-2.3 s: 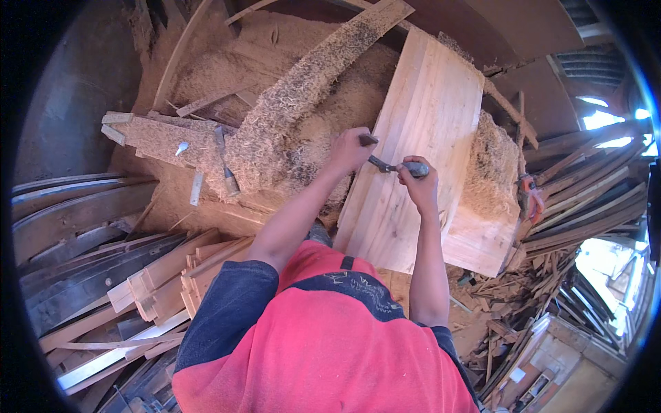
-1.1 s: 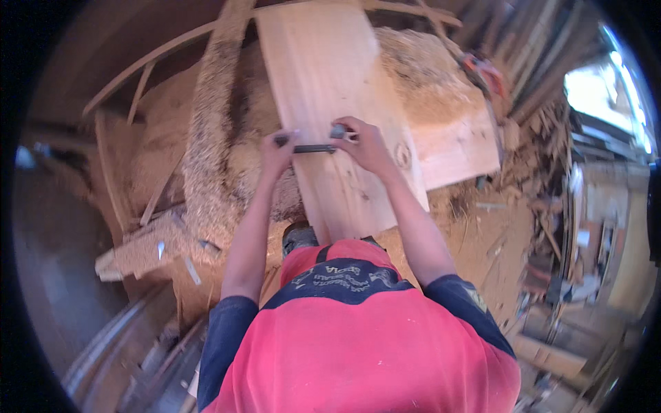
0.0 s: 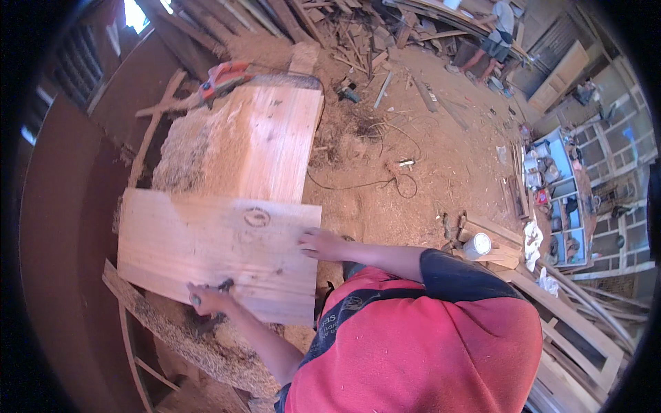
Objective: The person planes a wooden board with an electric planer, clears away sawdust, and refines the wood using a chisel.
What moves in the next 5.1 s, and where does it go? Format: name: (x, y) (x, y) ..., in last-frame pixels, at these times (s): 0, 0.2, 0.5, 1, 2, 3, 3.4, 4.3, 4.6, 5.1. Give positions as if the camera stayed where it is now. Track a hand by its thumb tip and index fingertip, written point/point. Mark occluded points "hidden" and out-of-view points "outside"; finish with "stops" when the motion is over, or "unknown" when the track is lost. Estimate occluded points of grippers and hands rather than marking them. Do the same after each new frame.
orange electric planer: (224, 80) (224, 80) (224, 80) (224, 80) (224, 80) (224, 77) (307, 43) (353, 171) (338, 188) (322, 198)
left hand: (189, 285)/(198, 287) (191, 292)/(197, 295) (179, 290)/(192, 295) (181, 286)/(186, 290) (199, 318)/(203, 321) (349, 162)/(349, 166) (351, 155)/(349, 159) (360, 162)/(340, 155) (353, 184)/(337, 200) (328, 223)/(337, 245)
right hand: (303, 254)/(299, 243) (358, 233)/(357, 228) (396, 205)/(395, 201) (406, 198)/(406, 195) (333, 87)/(332, 85) (229, 76)/(228, 75) (304, 45)/(306, 42) (344, 155)/(346, 162) (345, 174)/(330, 183) (333, 177)/(325, 179)

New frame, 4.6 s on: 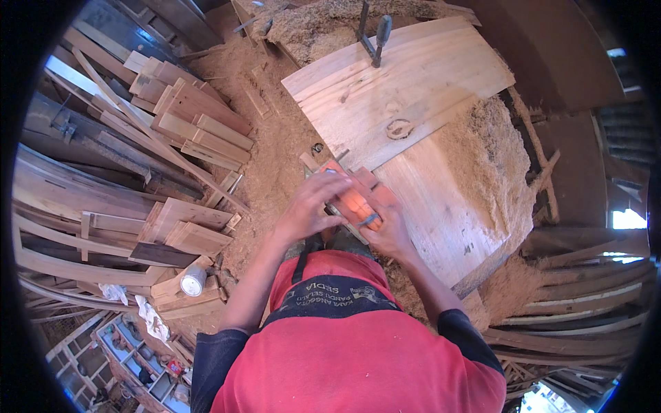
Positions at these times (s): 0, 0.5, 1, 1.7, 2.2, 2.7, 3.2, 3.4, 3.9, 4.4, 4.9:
orange electric planer: (353, 200) (359, 193) (341, 165) (290, 98) (328, 147) (337, 161) (284, 91) (284, 96) (347, 184) (296, 113) (293, 106)
left hand: (341, 217)/(345, 185) (335, 180)/(311, 169) (318, 156)/(299, 147) (273, 88)/(263, 89) (303, 135)/(291, 130) (315, 151)/(298, 143) (263, 87)/(256, 89) (266, 91)/(257, 90) (325, 170)/(309, 156) (276, 104)/(262, 100) (267, 99)/(263, 97)
right hand: (356, 225)/(363, 206) (365, 217)/(371, 211) (347, 187)/(351, 167) (290, 106)/(297, 81) (328, 163)/(337, 132) (340, 185)/(346, 169) (281, 99)/(289, 79) (285, 109)/(294, 88) (352, 209)/(360, 196) (297, 121)/(304, 99) (292, 119)/(301, 94)

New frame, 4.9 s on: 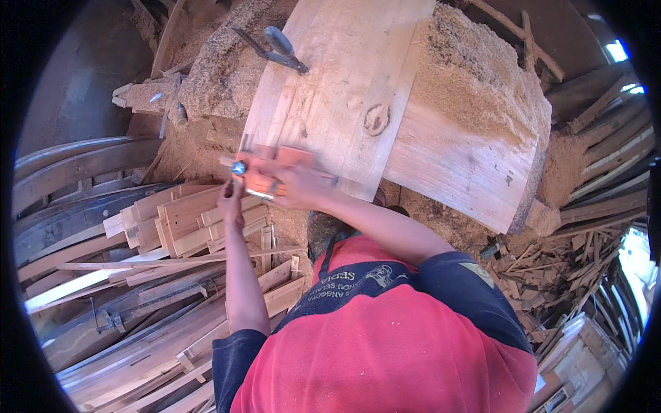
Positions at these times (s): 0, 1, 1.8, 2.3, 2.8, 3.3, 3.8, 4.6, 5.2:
orange electric planer: (266, 173) (264, 173) (373, 207) (284, 180) (281, 174) (360, 203) (264, 170) (374, 208) (255, 166)
left hand: (240, 181)/(236, 178) (240, 179)/(231, 179) (344, 210)/(324, 204) (261, 183)/(248, 182) (254, 180)/(244, 179) (331, 206)/(311, 202) (240, 177)/(230, 178) (342, 209)/(322, 205) (231, 176)/(222, 178)
right hand: (276, 196)/(263, 167) (270, 192)/(259, 166) (393, 234)/(393, 215) (294, 200)/(285, 176) (285, 198)/(276, 169) (379, 231)/(377, 210) (269, 190)/(254, 161) (392, 237)/(390, 216) (259, 188)/(248, 162)

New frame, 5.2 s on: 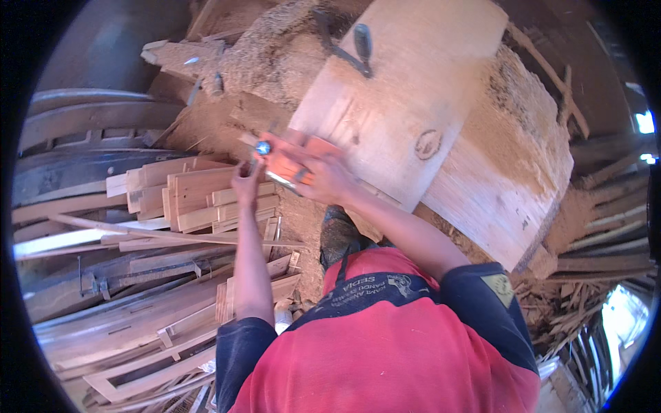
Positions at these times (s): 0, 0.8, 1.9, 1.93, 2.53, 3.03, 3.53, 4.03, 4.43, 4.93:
orange electric planer: (290, 161) (375, 211) (387, 218) (379, 214) (282, 163) (383, 217) (281, 160) (387, 214) (323, 177) (304, 203)
left hand: (259, 165)/(247, 164) (345, 207)/(322, 197) (355, 213)/(336, 202) (350, 210)/(331, 200) (258, 163)/(248, 161) (356, 213)/(331, 200) (261, 160)/(242, 156) (360, 213)/(330, 197) (298, 178)/(274, 168) (266, 197)/(256, 190)
right hand: (297, 187)/(290, 157) (392, 239)/(391, 217) (404, 251)/(403, 224) (398, 247)/(397, 221) (296, 189)/(289, 160) (404, 245)/(402, 221) (299, 183)/(283, 150) (415, 241)/(415, 230) (345, 202)/(348, 191) (325, 235)/(325, 214)

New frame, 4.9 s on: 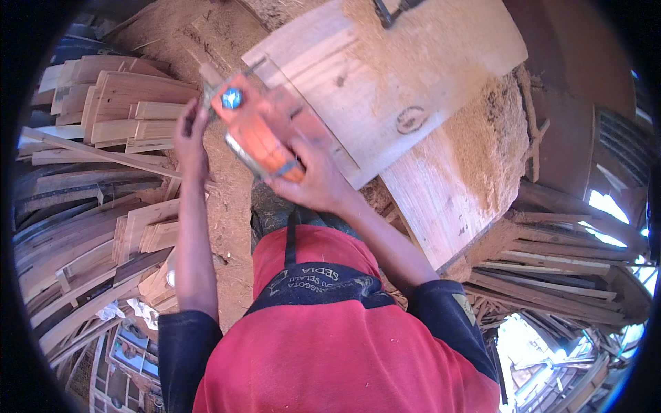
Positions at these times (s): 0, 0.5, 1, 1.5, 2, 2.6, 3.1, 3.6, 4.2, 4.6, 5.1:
orange electric planer: (261, 131) (361, 214) (348, 183) (281, 96) (328, 157) (293, 105) (335, 160) (320, 140) (335, 158) (343, 174) (265, 73)
left hand: (207, 112)/(197, 101) (329, 196)/(298, 176) (316, 166)/(284, 148) (247, 82)/(223, 76) (290, 136)/(264, 121) (253, 85)/(235, 81) (299, 138)/(274, 124) (282, 116)/(258, 108) (298, 136)/(272, 122) (310, 151)/(280, 136) (218, 48)/(209, 49)
right hand: (275, 180)/(282, 153) (373, 254)/(381, 244) (367, 221)/(371, 210) (299, 133)/(305, 123) (342, 200)/(350, 179) (308, 143)/(312, 128) (350, 201)/(356, 184) (338, 181)/(342, 164) (351, 199)/(356, 182) (361, 214)/(369, 200) (266, 96)/(271, 79)

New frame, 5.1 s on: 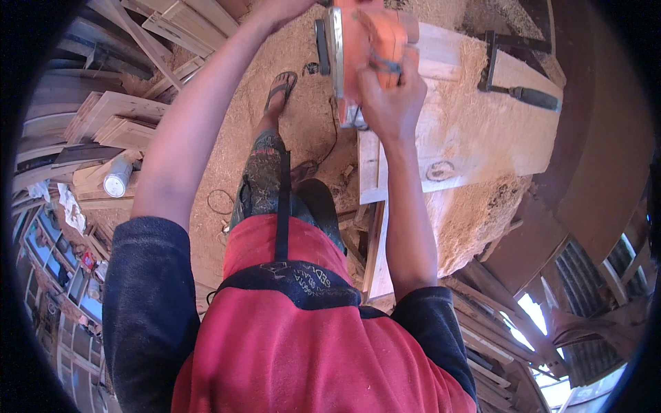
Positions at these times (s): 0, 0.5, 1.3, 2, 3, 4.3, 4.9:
orange electric planer: (368, 46) (365, 215) (369, 121) (368, 126) (368, 200) (369, 167) (376, 74)
left hand: outside (352, 186)/(329, 147) (350, 67)/(331, 45) (348, 76)/(328, 52) (353, 168)/(329, 129) (352, 129)/(328, 88) (354, 20)/outside
right hand: (363, 71)/(377, 59) (359, 256)/(367, 247) (364, 161)/(376, 147) (362, 176)/(374, 161) (363, 243)/(368, 234) (363, 214)/(370, 202) (370, 121)/(385, 108)

